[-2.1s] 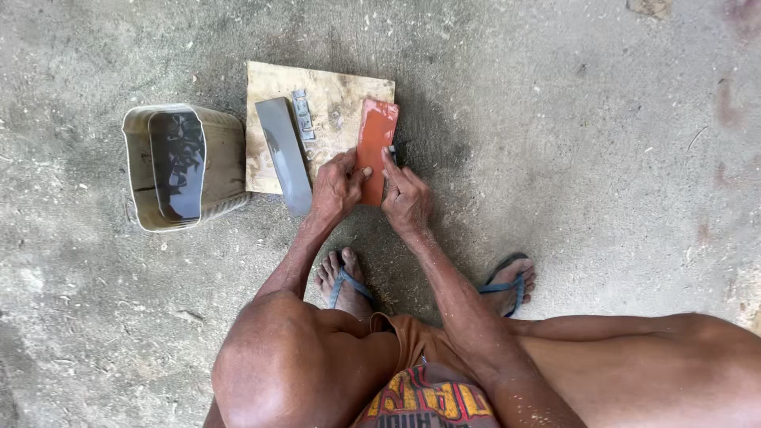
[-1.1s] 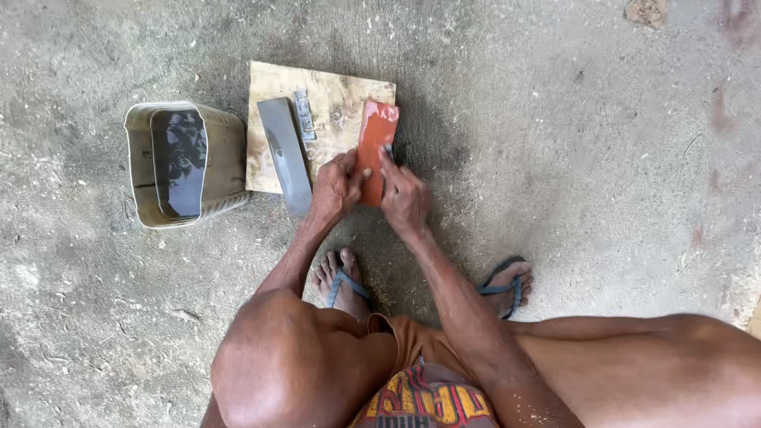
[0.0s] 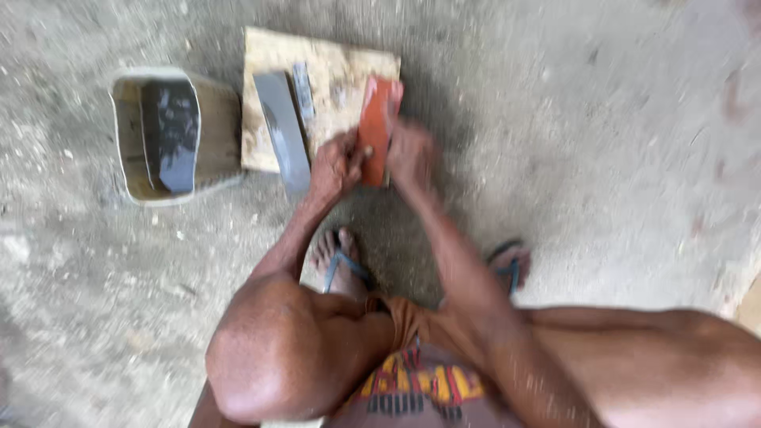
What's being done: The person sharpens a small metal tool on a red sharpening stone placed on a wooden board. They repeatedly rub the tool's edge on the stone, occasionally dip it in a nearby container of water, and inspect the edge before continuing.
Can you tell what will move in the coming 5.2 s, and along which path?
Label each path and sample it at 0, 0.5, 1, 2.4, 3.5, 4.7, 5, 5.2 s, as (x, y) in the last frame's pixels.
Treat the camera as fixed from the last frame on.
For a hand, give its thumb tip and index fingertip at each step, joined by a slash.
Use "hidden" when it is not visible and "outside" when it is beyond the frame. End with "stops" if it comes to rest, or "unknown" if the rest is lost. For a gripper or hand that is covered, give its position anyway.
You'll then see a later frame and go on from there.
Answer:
small slotted metal blade: hidden hidden hidden hidden (389, 121) (370, 130) (374, 132) (394, 125)
left hand: (368, 151)/(359, 134) (371, 146)/(354, 145) (369, 148)/(361, 129) (371, 149)/(363, 135) (372, 136)/(366, 131) (353, 149)/(351, 136) (328, 139)/(328, 127) (164, 89)/(171, 77)
right hand: (395, 119)/(387, 98) (400, 100)/(395, 78) (401, 119)/(387, 94) (397, 113)/(389, 91) (419, 103)/(400, 120) (368, 128)/(359, 120) (381, 123)/(372, 119) (395, 119)/(386, 123)

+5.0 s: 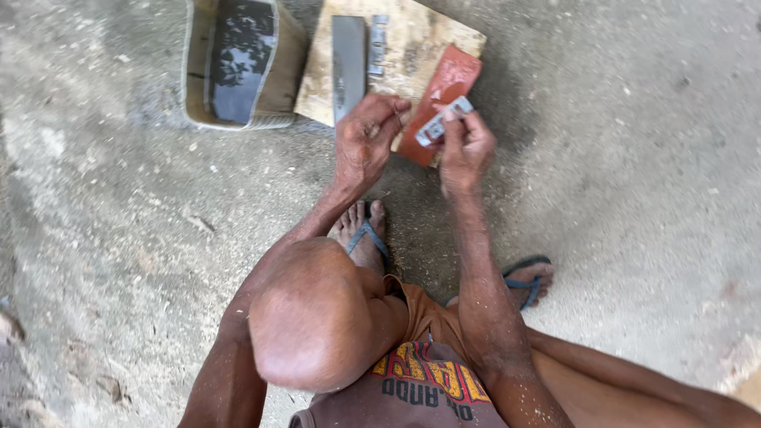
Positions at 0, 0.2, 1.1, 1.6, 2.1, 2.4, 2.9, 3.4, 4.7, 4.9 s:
small slotted metal blade: (444, 122) (466, 120) (468, 86) (472, 108) (468, 111) (467, 116) (465, 112) (477, 57) (456, 111) (464, 84)
red sharpening stone: (440, 105) (440, 105) (440, 105) (444, 120) stops
left hand: (399, 119)/(403, 106) (255, 31)/(265, 20) (443, 84)/(454, 72) (428, 137)/(422, 114) (433, 141)/(429, 115) (435, 142)/(428, 117) (433, 143)/(427, 114) (431, 142)/(426, 120) (433, 137)/(431, 112) (433, 139)/(428, 111)
right hand: (454, 115)/(445, 109) (468, 114)/(457, 116) (455, 86)/(452, 89) (472, 106)/(483, 83) (460, 124)/(489, 89) (459, 126)/(484, 93) (465, 119)/(481, 87) (471, 96)/(487, 65) (458, 126)/(468, 85) (465, 117)/(481, 73)

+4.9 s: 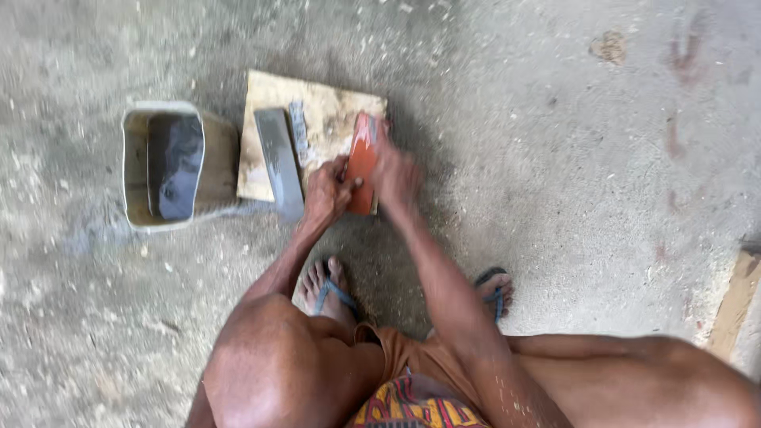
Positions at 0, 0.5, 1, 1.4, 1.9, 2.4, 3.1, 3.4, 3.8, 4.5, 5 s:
small slotted metal blade: (373, 131) (375, 163) (382, 97) (383, 99) (377, 163) (381, 110) (376, 130) (376, 156) (378, 136) (377, 141) (384, 103)
left hand: (360, 181)/(350, 158) (361, 175)/(352, 153) (360, 169)/(351, 153) (360, 168)/(350, 146) (362, 165)/(353, 144) (362, 166)/(351, 144) (364, 173)/(353, 155) stops
right hand: (383, 157)/(384, 120) (382, 159)/(384, 127) (386, 135)/(390, 106) (387, 138)/(389, 100) (385, 151)/(382, 116) (385, 144)/(383, 110) (386, 149)/(382, 115) (386, 162)/(384, 129) (386, 151)/(384, 117) (385, 158)/(384, 126) (389, 140)/(394, 108)

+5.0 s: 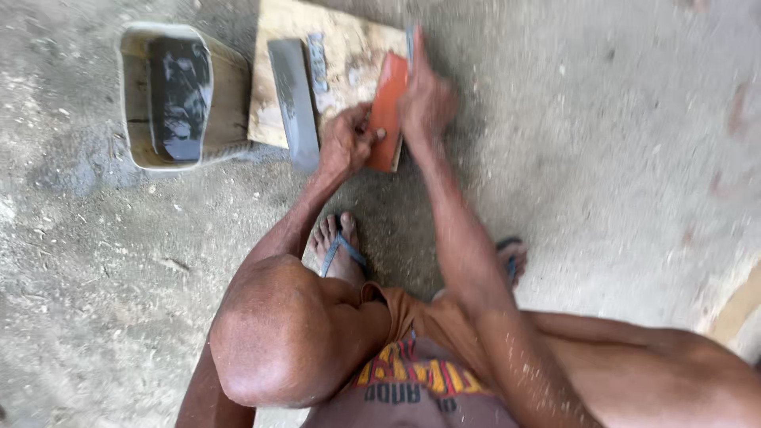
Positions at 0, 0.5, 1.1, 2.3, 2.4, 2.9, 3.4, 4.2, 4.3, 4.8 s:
small slotted metal blade: (411, 46) (396, 123) (409, 52) (395, 126) (402, 76) (420, 39) (390, 108) (377, 127) (373, 130) (342, 131)
left hand: (381, 131)/(372, 102) (383, 132)/(373, 102) (380, 132)/(374, 104) (381, 131)/(372, 100) (380, 133)/(371, 105) (379, 131)/(373, 105) (375, 108)/(375, 95) (349, 133)/(351, 121) (347, 136)/(349, 125) (321, 144)/(318, 130)
right hand: (412, 91)/(422, 53) (405, 108)/(412, 74) (408, 96)/(417, 56) (409, 100)/(415, 62) (410, 100)/(413, 65) (424, 69)/(428, 31) (425, 98)/(401, 105) (401, 124)/(385, 111) (398, 126)/(382, 115) (356, 105)/(349, 105)

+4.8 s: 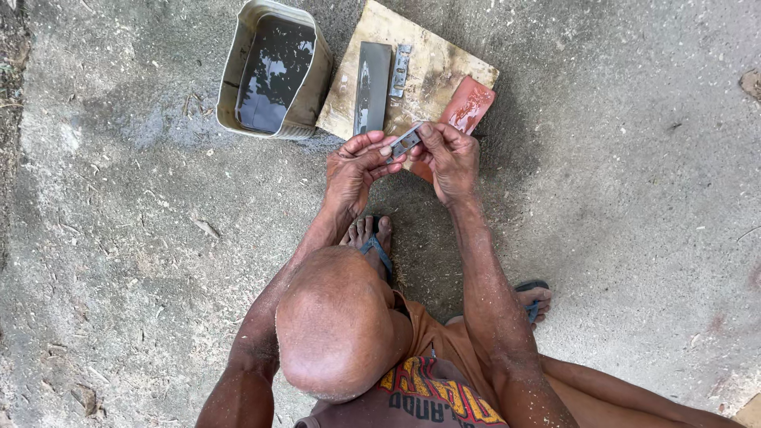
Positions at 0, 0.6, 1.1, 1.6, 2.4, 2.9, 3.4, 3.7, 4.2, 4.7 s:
small slotted metal blade: (404, 143) (365, 132) (371, 129) (369, 131) (364, 135) stops
small slotted metal blade: (401, 70) (403, 70) (314, 21) (371, 61) (457, 123) (478, 144) (478, 138) (478, 130) (483, 109) (487, 97)
red sharpening stone: (452, 128) (452, 128) (452, 128) (452, 128) (452, 128) (452, 128) (452, 128) (458, 131) (459, 130) (462, 117)
left hand: (383, 151)/(383, 137) (346, 137)/(341, 124) (353, 136)/(344, 119) (350, 158)/(347, 144) (442, 114)/(447, 105) (448, 133)/(449, 121) (440, 136)/(432, 116) (436, 159)/(431, 128) (440, 154)/(437, 125) (443, 143)/(438, 116)
right hand: (425, 122)/(416, 121) (410, 71)/(421, 49) (325, 26)/(305, 15) (278, 100)/(272, 93) (453, 121)/(453, 110) (459, 142)/(466, 132) (479, 137)/(476, 134) (472, 141)/(487, 122) (481, 124)/(500, 92) (484, 115)/(496, 82)

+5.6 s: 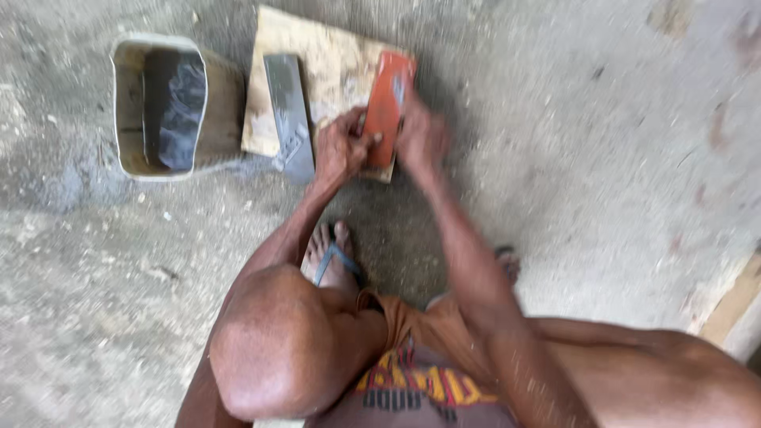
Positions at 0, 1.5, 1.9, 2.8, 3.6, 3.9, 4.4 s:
small slotted metal blade: (398, 90) (406, 48) (401, 38) (393, 111) (401, 58) (398, 90) (406, 29)
right hand: (409, 104)/(409, 59) (410, 71)/(404, 48) (405, 86)/(414, 48) (409, 112)/(406, 62) (410, 88)/(411, 48) (410, 95)/(410, 59) (408, 73)/(417, 33)

